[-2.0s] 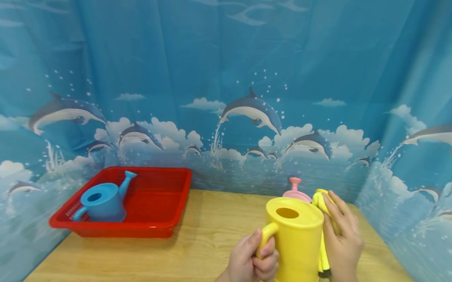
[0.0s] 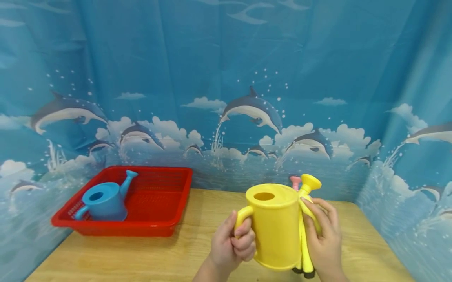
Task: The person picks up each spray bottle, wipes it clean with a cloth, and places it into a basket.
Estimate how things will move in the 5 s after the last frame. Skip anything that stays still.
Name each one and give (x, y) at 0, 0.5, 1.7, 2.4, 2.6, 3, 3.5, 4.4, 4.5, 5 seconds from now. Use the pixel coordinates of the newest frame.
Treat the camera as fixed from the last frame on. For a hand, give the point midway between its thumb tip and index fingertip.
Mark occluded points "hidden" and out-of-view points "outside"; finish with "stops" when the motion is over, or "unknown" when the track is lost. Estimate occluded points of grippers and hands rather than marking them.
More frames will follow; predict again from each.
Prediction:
yellow watering can: (274, 226) (257, 213) (248, 209) (247, 209) (248, 210) (254, 216) (260, 226) (249, 226) (249, 227) (265, 271)
yellow cloth with black trim: (307, 241) (290, 249) (306, 236) (307, 234) (308, 234) (309, 234) (310, 234) (282, 252) (282, 253) (290, 270)
left hand: (233, 224) (215, 212) (233, 219) (244, 227) (247, 230) (253, 241) (263, 259) (263, 256) (264, 257) (271, 265)
right hand: (304, 207) (284, 216) (311, 205) (315, 203) (317, 203) (319, 202) (314, 206) (268, 239) (267, 239) (252, 237)

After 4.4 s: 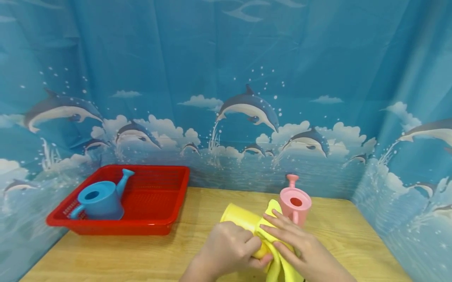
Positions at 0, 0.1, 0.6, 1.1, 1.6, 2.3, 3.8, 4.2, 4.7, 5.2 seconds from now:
yellow watering can: (246, 224) (245, 225) (261, 268) (272, 271) (270, 269) (254, 261) (256, 257) (253, 252) (257, 257) (253, 253)
yellow cloth with black trim: (278, 249) (278, 250) (285, 267) (280, 259) (284, 260) (284, 262) (285, 257) (293, 263) (282, 254) (272, 244)
left hand: (260, 253) (260, 255) (267, 262) (271, 270) (265, 269) (255, 252) (246, 257) (247, 260) (252, 267) (248, 270)
right hand: (264, 237) (263, 236) (248, 234) (228, 227) (235, 234) (258, 242) (242, 232) (259, 239) (243, 227) (232, 217)

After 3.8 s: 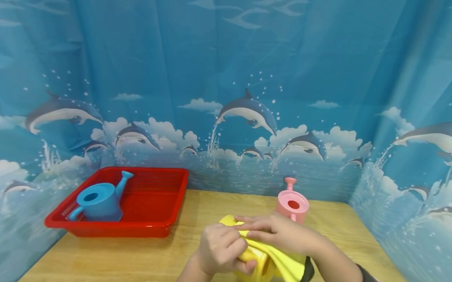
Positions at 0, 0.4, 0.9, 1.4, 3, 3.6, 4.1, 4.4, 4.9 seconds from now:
yellow watering can: (254, 257) (251, 252) (255, 257) (251, 253) hidden (241, 243) (246, 247) (249, 248) (251, 249)
yellow cloth with black trim: (282, 258) (290, 263) (280, 255) (270, 245) (271, 241) (284, 259) (289, 259) (287, 252) (277, 242)
left hand: (244, 257) (245, 260) (250, 266) (246, 269) unknown
right hand: (241, 233) (257, 240) (241, 228) (231, 219) (237, 212) (251, 224) (258, 225) (250, 219) (243, 213)

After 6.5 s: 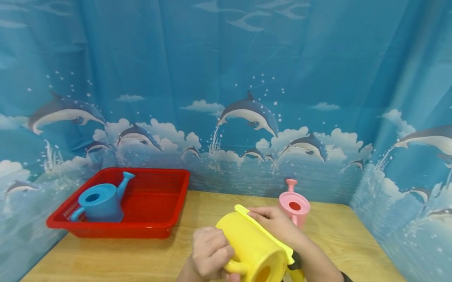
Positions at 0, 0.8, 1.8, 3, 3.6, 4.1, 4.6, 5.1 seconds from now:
yellow watering can: (251, 248) (240, 243) (246, 244) (230, 238) (222, 229) (210, 213) (192, 196) (177, 191)
yellow cloth with black trim: (276, 241) (284, 268) (293, 265) (297, 253) (303, 232) (313, 232) (322, 230) (328, 230)
left hand: (234, 268) (218, 252) (225, 261) (205, 243) (197, 221) (179, 199) (162, 190) (147, 186)
right hand: (245, 212) (260, 241) (249, 229) (274, 225) (319, 204) (335, 203) (347, 204) (355, 204)

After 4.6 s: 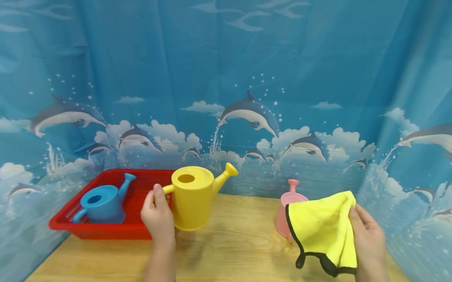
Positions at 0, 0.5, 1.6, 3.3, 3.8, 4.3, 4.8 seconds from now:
yellow watering can: (192, 197) (177, 192) (134, 197) hidden hidden (136, 205) (140, 205)
yellow cloth with black trim: (323, 231) (330, 231) (344, 230) (347, 230) stops
left hand: (162, 191) (147, 188) (111, 196) unknown
right hand: (349, 204) (357, 204) (377, 206) (379, 205) (379, 206) (382, 205) (383, 205)

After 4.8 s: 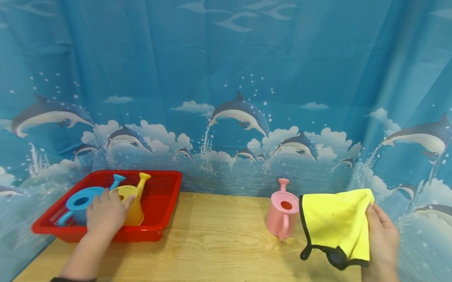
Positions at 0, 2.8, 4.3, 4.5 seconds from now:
yellow cloth with black trim: (337, 226) hidden hidden (350, 217)
pink watering can: (283, 214) (283, 211) (277, 211) (274, 209)
left hand: (124, 197) (291, 227) (271, 207) (266, 203)

